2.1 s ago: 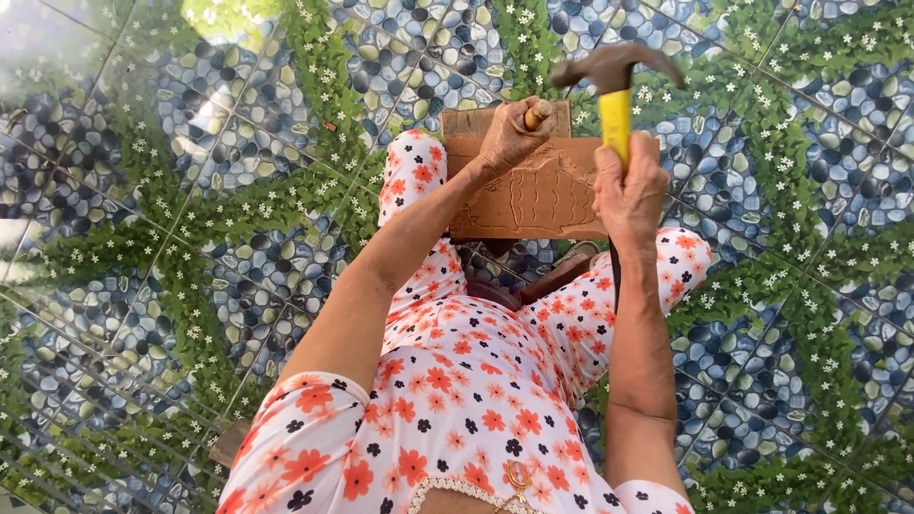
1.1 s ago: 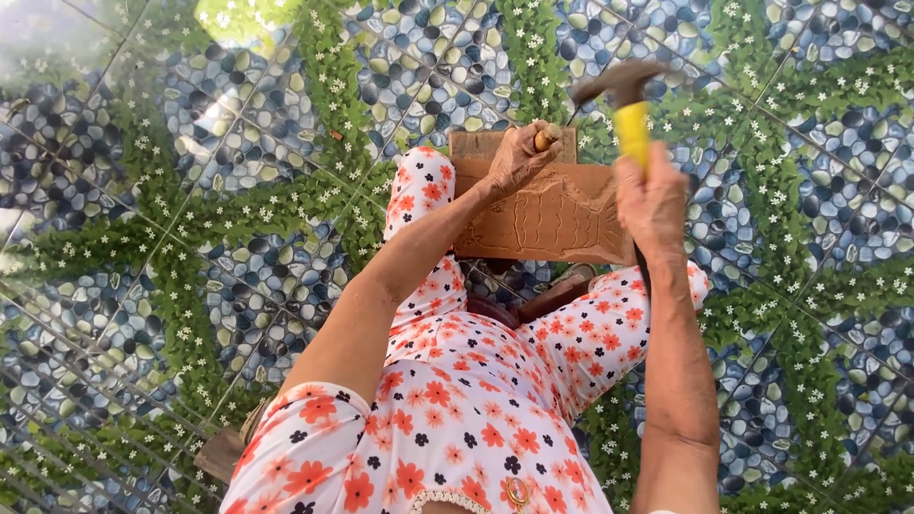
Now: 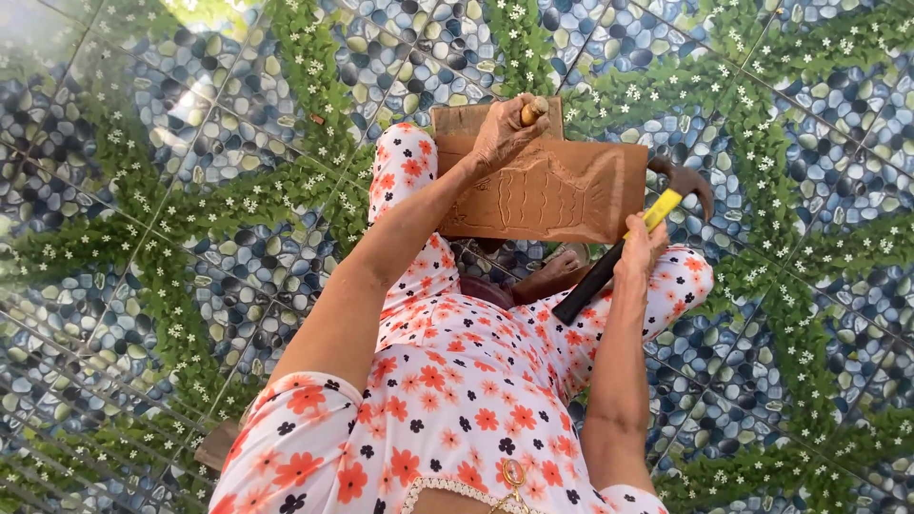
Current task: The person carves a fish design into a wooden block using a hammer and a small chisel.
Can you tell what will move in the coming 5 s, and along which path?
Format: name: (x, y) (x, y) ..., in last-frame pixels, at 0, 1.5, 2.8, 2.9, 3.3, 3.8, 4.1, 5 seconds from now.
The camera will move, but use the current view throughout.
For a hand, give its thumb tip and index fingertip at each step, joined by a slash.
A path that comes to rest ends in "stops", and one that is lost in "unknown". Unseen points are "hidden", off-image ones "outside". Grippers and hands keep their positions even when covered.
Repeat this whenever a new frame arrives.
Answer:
claw hammer with yellow and black handle: (650, 221) (597, 185) (649, 142) (692, 109) (591, 176) (616, 125) (711, 72) (629, 132)
small wooden-handled chisel: (521, 124) (521, 142) (524, 129) (525, 128) (519, 120) (520, 127) (523, 125) (476, 102)
left hand: (549, 116)/(534, 122) (551, 137)/(537, 137) (555, 126)/(544, 119) (552, 125)/(542, 118) (546, 112)/(539, 106) (537, 121)/(535, 124) (542, 119)/(543, 114) (509, 85)/(500, 97)
right hand: (630, 218)/(638, 216) (593, 185)/(590, 187) (645, 138)/(635, 152) (689, 103)/(675, 116) (581, 188)/(596, 212) (608, 129)/(612, 142) (696, 71)/(688, 81) (610, 132)/(616, 140)

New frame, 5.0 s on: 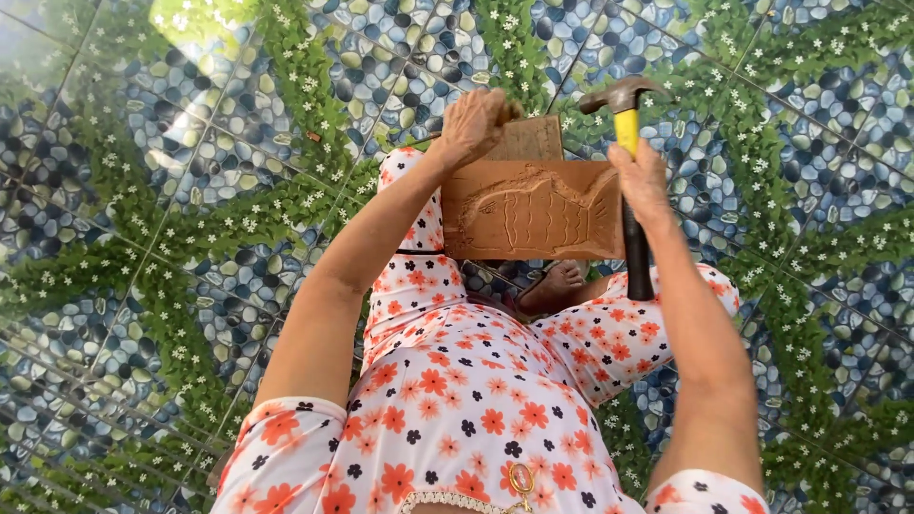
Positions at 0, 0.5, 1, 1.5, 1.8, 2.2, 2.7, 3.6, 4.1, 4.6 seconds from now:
claw hammer with yellow and black handle: (628, 148) (595, 157) (597, 166) (643, 271) (657, 233) (645, 185) (580, 245) (552, 293) (573, 295) (702, 285)
small wooden-handled chisel: (474, 121) (457, 141) (460, 145) (463, 150) (460, 146) (460, 140) (461, 137) (489, 152) (511, 153) (524, 135)
reddish wooden block with fish carving: (540, 210) (534, 214) (531, 222) (531, 230) (536, 206) (526, 171) (528, 170) (534, 202) (547, 207) (540, 206)
weathered gray-brown wooden block: (503, 173) (503, 173) (503, 173) (503, 173) (503, 173) (503, 173) (496, 192) (509, 207) stops
left hand: (507, 104)/(498, 115) (491, 153)/(488, 137) (496, 165)/(493, 122) (497, 170)/(495, 128) (493, 159)/(492, 131) (483, 156)/(478, 138) (487, 152)/(480, 137) (506, 172)/(512, 166) (529, 171)/(534, 168) (561, 147)/(543, 140)
right hand: (609, 149)/(615, 156) (585, 154)/(597, 166) (582, 159)/(580, 174) (635, 259)/(641, 264) (648, 217)/(657, 220) (633, 176)/(634, 180) (581, 226)/(580, 223) (547, 284)/(543, 285) (567, 289)/(571, 282) (694, 282)/(696, 277)

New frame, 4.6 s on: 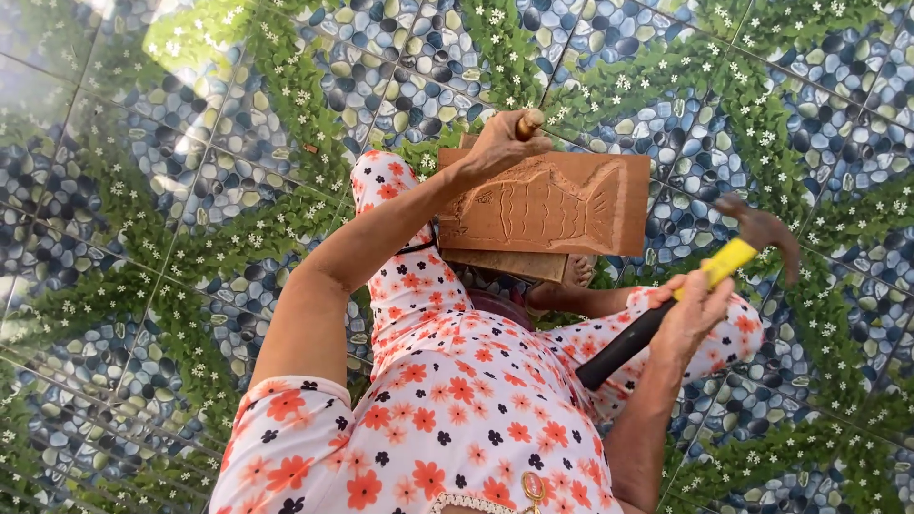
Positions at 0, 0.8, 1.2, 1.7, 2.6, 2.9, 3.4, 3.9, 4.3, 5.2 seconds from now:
claw hammer with yellow and black handle: (708, 276) (610, 268) (649, 221) (626, 157) (618, 139) (640, 136) (610, 169) (614, 153) (602, 175) (634, 207)
small wooden-handled chisel: (517, 137) (504, 145) (515, 158) (505, 152) (505, 153) (498, 150) (488, 141) (465, 209) (446, 200) (457, 207)
left hand: (554, 146)/(536, 141) (538, 146)/(525, 139) (534, 172)/(526, 152) (529, 165)/(521, 150) (528, 163)/(518, 148) (524, 160)/(512, 144) (506, 150)/(498, 133) (483, 267)/(512, 203) (466, 242)/(508, 195) (477, 245)/(505, 203)
right hand: (700, 272)/(702, 267) (599, 267)/(592, 265) (638, 215)/(641, 206) (623, 150)/(614, 158) (613, 136)/(610, 148) (636, 131)/(630, 145) (604, 176)/(611, 150) (614, 154)/(619, 130) (597, 178)/(611, 156) (630, 211)/(648, 189)

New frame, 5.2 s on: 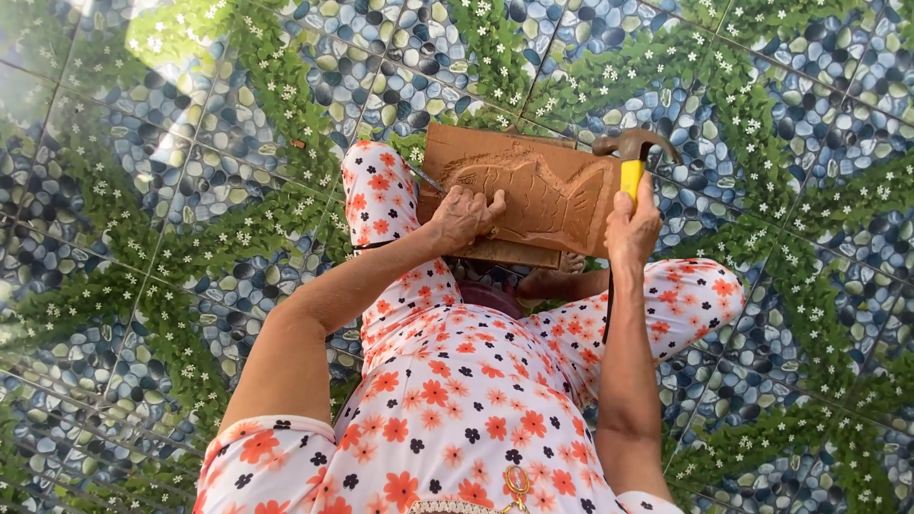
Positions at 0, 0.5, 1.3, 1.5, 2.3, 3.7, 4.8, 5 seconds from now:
claw hammer with yellow and black handle: (628, 193) (586, 223) (583, 217) (582, 217) (567, 157) (544, 177) (551, 206) (531, 239)
small wooden-handled chisel: (450, 197) (449, 196) (453, 194) (453, 195) (450, 202) (457, 212) (426, 130) (415, 125)
left hand: (471, 236)/(499, 192) (474, 219)/(498, 188) (482, 212)/(500, 191) (483, 210)/(501, 191) (480, 225)/(497, 194) (499, 239)/(504, 215) (456, 116)/(448, 122) (446, 113)/(435, 116)
right hand: (624, 196)/(642, 174) (579, 226)/(593, 196) (576, 222)/(589, 194) (574, 223)/(588, 195) (565, 160)/(578, 133) (537, 180)/(552, 156) (550, 215)/(557, 175) (528, 249)/(535, 217)

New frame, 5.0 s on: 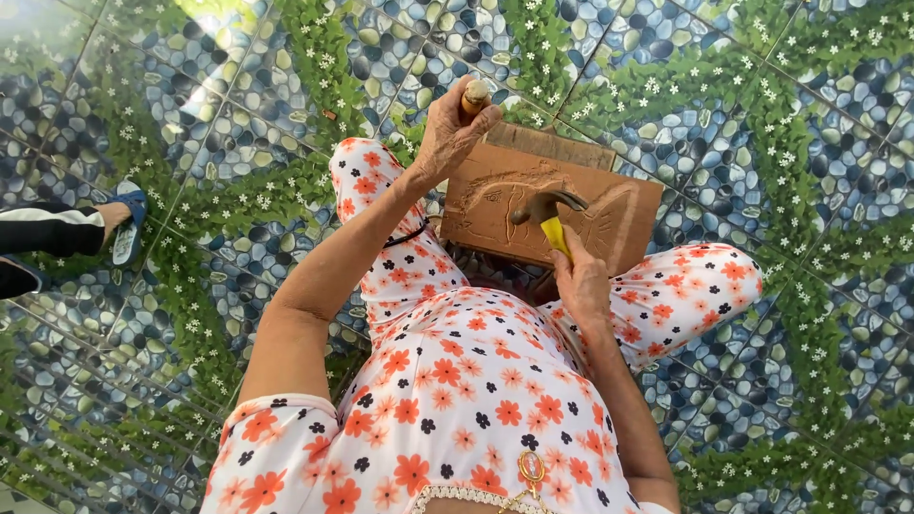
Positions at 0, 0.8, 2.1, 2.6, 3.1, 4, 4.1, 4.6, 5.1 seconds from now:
claw hammer with yellow and black handle: (558, 244) (556, 235) (560, 239) (561, 239) (629, 167) (643, 128) (650, 124) (634, 129) (656, 92)
small wooden-handled chisel: (464, 116) (482, 144) (518, 138) (524, 132) (524, 139) (520, 133) stops
left hand: (498, 108)/(485, 110) (519, 136)/(509, 139) (549, 132)/(541, 140) (557, 143)/(539, 144) (558, 149)/(539, 148) (552, 140)/(536, 142) (551, 140)/(537, 141) (549, 139)/(533, 138) (551, 125)/(539, 132)
right hand: (554, 254)/(565, 222) (552, 242)/(561, 218) (553, 245)/(561, 219) (554, 244)/(563, 218) (624, 165)/(641, 134) (637, 128)/(650, 94) (642, 122)/(656, 88) (632, 129)/(634, 99) (649, 89)/(660, 52)

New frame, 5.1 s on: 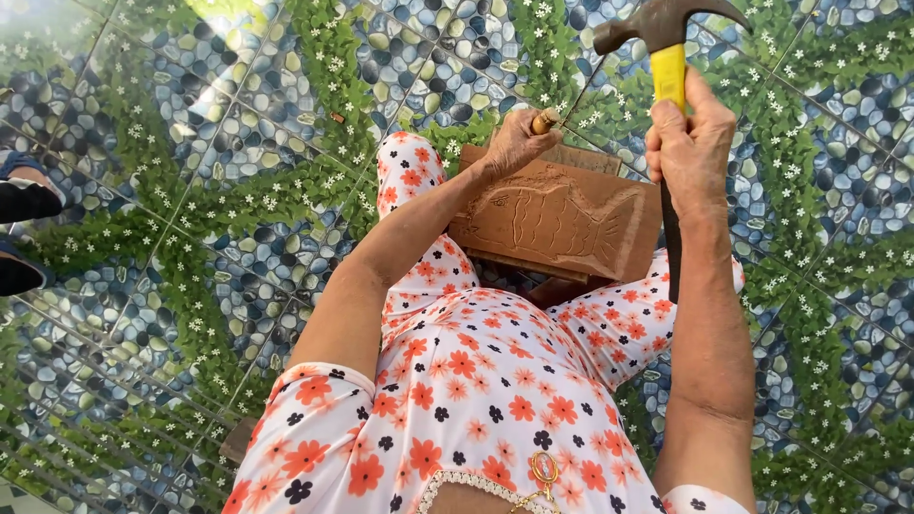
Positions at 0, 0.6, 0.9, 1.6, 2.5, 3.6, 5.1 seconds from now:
claw hammer with yellow and black handle: (668, 103) (658, 106) (649, 101) (647, 89) (629, 104) (611, 101) (638, 99)
small wooden-handled chisel: (531, 131) (525, 125) (521, 123) (519, 120) (520, 120) (502, 115) (503, 116)
left hand: (560, 131)/(548, 138) (552, 126)/(531, 132) (548, 123)/(529, 129) (546, 117)/(524, 127) (545, 119)/(526, 127) (531, 108)/(515, 118) (532, 107)/(512, 120)
right hand: (661, 99)/(674, 63) (652, 110)/(659, 69) (642, 110)/(651, 70) (638, 95)/(652, 52) (622, 113)/(626, 78) (604, 109)/(614, 68) (632, 109)/(644, 61)

